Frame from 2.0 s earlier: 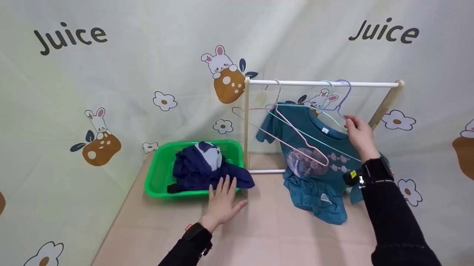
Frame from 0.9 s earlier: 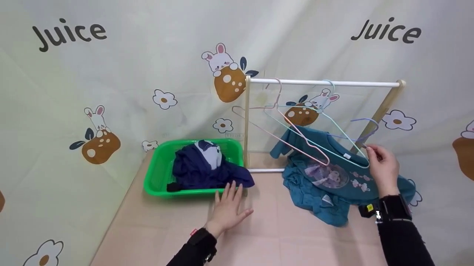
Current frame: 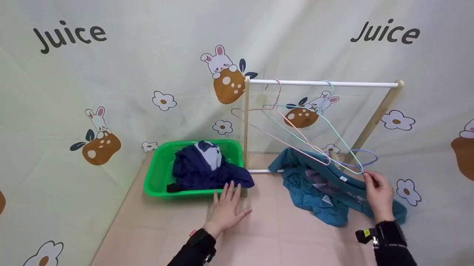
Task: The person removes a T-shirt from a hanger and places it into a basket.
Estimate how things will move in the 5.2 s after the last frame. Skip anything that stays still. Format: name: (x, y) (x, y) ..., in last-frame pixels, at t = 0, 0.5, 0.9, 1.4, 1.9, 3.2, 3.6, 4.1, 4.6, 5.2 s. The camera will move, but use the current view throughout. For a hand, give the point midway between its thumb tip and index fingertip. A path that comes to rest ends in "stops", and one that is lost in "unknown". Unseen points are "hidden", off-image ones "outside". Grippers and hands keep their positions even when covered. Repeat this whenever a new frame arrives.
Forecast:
teal T-shirt: (326, 186) (323, 190) (316, 191) (305, 193) (301, 194) (291, 197) (286, 202) stops
blue-purple wire hanger: (342, 171) (341, 182) (323, 187) (308, 193) (301, 196) (296, 185) (291, 190) (287, 188) (275, 184) (260, 178)
right hand: (362, 175) (356, 188) (337, 192) (320, 194) (312, 195) (314, 186) (306, 186) (308, 183) (319, 180) (326, 176)

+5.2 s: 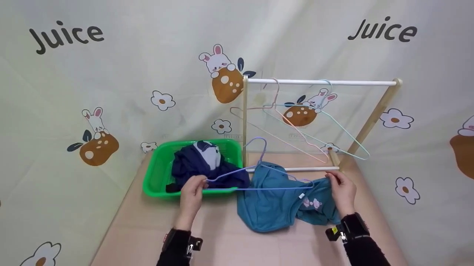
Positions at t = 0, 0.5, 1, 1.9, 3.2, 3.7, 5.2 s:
blue-purple wire hanger: (259, 177) (267, 180) (274, 181) (317, 142) (322, 127) (310, 118) (302, 123)
left hand: (204, 183) (210, 184) (221, 183) (229, 177) (265, 213) (266, 218) (252, 221)
right hand: (325, 174) (317, 177) (315, 187) (355, 171) (357, 159) (342, 145) (338, 176)

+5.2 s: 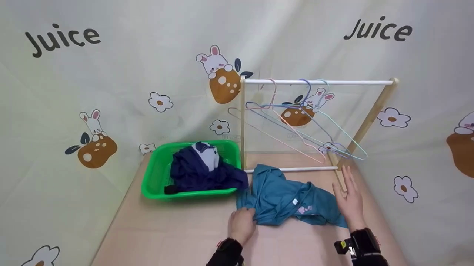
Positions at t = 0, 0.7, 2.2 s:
teal T-shirt: (287, 199) (285, 199) (196, 140)
left hand: (251, 222) (235, 193) (178, 101)
right hand: (336, 176) (329, 185) (324, 191)

